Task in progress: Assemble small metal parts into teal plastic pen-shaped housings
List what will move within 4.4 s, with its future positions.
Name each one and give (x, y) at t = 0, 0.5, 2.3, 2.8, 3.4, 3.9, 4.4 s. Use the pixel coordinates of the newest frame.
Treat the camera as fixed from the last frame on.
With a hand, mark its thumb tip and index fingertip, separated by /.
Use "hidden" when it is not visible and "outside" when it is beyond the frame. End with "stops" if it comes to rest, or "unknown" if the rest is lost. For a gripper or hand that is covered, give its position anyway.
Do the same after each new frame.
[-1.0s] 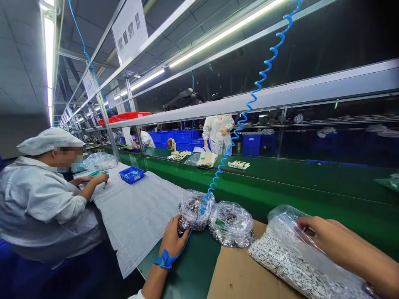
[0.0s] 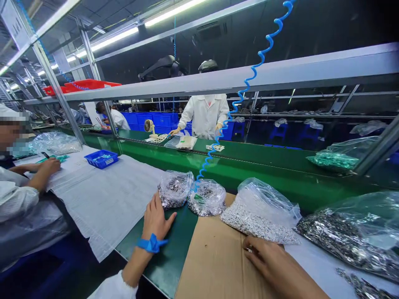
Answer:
teal plastic pen-shaped housing: hidden hidden (111, 181) (110, 188) (114, 189) (228, 286) (251, 279)
left hand: (174, 210)/(161, 193) (205, 208)/(203, 195) (227, 291)/(229, 264) (114, 192)/(111, 187) (118, 192)/(112, 193) (213, 290)/(214, 230) (239, 261)/(226, 231)
right hand: (251, 249)/(247, 255) (248, 228)/(245, 234) unknown

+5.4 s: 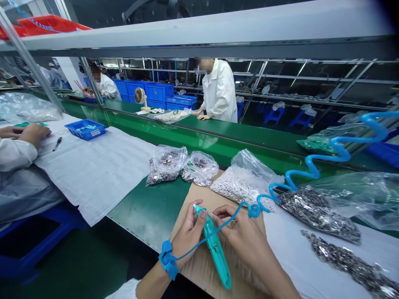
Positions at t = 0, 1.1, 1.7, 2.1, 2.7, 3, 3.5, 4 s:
teal plastic pen-shaped housing: (214, 246) (204, 247) (205, 245) (205, 246) (213, 244) (211, 244) (212, 245) (212, 248)
small cream stick tool: hidden (228, 223) (231, 222) (229, 223) (230, 222) (230, 228) (231, 232) (235, 247)
left hand: (205, 208)/(204, 202) (203, 208)/(204, 202) (206, 211)/(205, 201) (206, 211)/(204, 201) (211, 214)/(206, 199) stops
right hand: (215, 216)/(212, 220) (206, 217)/(211, 223) (208, 220)/(210, 222) stops

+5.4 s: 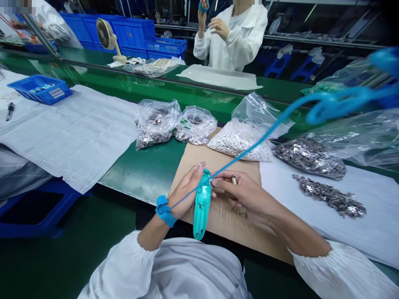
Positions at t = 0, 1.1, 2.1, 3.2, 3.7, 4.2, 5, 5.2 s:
teal plastic pen-shaped housing: (203, 203) (210, 204) (211, 203) (209, 204) (227, 199) (225, 200) (228, 198) (229, 203)
small cream stick tool: (237, 193) (240, 210) (239, 193) (244, 190) hidden hidden hidden hidden
left hand: (203, 164)/(209, 164) (211, 170)/(214, 164) (210, 171)/(212, 164) (206, 166)/(204, 161) (227, 172)/(227, 165) (221, 190)/(225, 180) (235, 234)/(238, 196) (236, 254)/(239, 197)
right hand: (209, 179)/(208, 182) (215, 189)/(217, 190) (214, 178)/(213, 187) (226, 174)/(218, 180) (315, 192)/(309, 187) (313, 194)/(312, 191) unknown

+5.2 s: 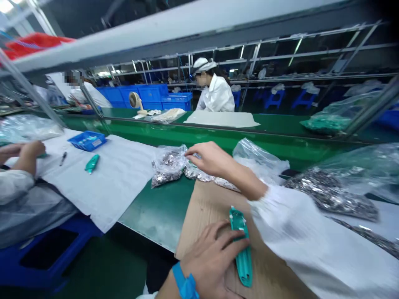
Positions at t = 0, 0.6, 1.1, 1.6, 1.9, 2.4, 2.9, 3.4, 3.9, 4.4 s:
teal plastic pen-shaped housing: (241, 246) (234, 237) (232, 236) (226, 230) stops
left hand: outside/(251, 239) (242, 267)/(239, 236) (242, 269)/(237, 233) (249, 281)/(233, 222) (248, 282)/(229, 214) (250, 283)/(228, 218) (227, 240)/(229, 233) (225, 237)/(228, 238) (226, 237)/(229, 237) (232, 245)/(228, 229)
right hand: (191, 158)/(186, 159) (165, 163)/(167, 159) (162, 161)/(166, 160) (238, 228)/(233, 227) (234, 234)/(230, 236) (234, 231)/(230, 237) (227, 230)/(230, 233) (227, 232)/(228, 236) (233, 233)/(226, 234) (233, 229)/(233, 235)

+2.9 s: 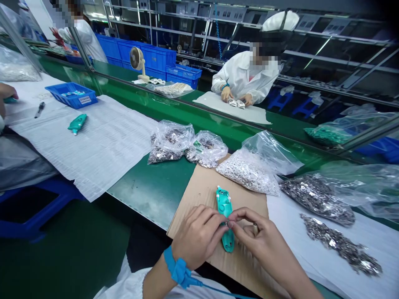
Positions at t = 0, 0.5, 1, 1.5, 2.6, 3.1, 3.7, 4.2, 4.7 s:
teal plastic pen-shaped housing: (225, 219) (226, 219) (226, 219) (225, 219) (225, 215) (226, 214) (227, 213) stops
left hand: (227, 229)/(229, 222) (223, 225)/(225, 226) (224, 225)/(226, 225) (230, 234)/(227, 218) (247, 258)/(222, 202) (241, 252)/(223, 207) (243, 256)/(228, 209) (240, 255)/(229, 214) (239, 251)/(229, 214)
right hand: (230, 220)/(229, 222) (228, 221)/(226, 224) (233, 223)/(224, 222) (234, 219)/(231, 224) (229, 215)/(229, 217) (231, 216)/(230, 216) (230, 184)/(227, 186) (200, 152)/(203, 151) (207, 146)/(204, 146)

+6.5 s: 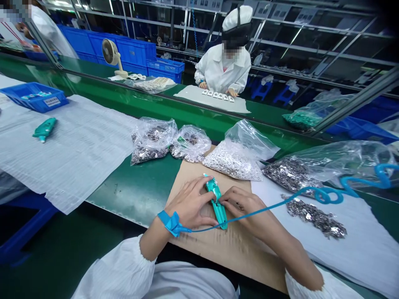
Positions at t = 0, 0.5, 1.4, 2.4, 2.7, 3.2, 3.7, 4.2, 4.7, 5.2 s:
left hand: (220, 231)/(217, 201) (219, 230)/(216, 201) (214, 216)/(213, 198) (215, 216)/(214, 199) (215, 218)/(215, 198) (221, 229)/(215, 201) (221, 229)/(215, 202) (221, 228)/(215, 202) (220, 222)/(216, 203) (217, 212)/(216, 206)
right hand: (226, 202)/(221, 206) (231, 203)/(218, 204) (307, 218)/(305, 215) (310, 217)/(307, 218) (303, 220)/(300, 218) (234, 225)/(229, 226) (228, 226)/(225, 228) (229, 227)/(224, 230) (274, 187)/(261, 204) (242, 165)/(246, 188)

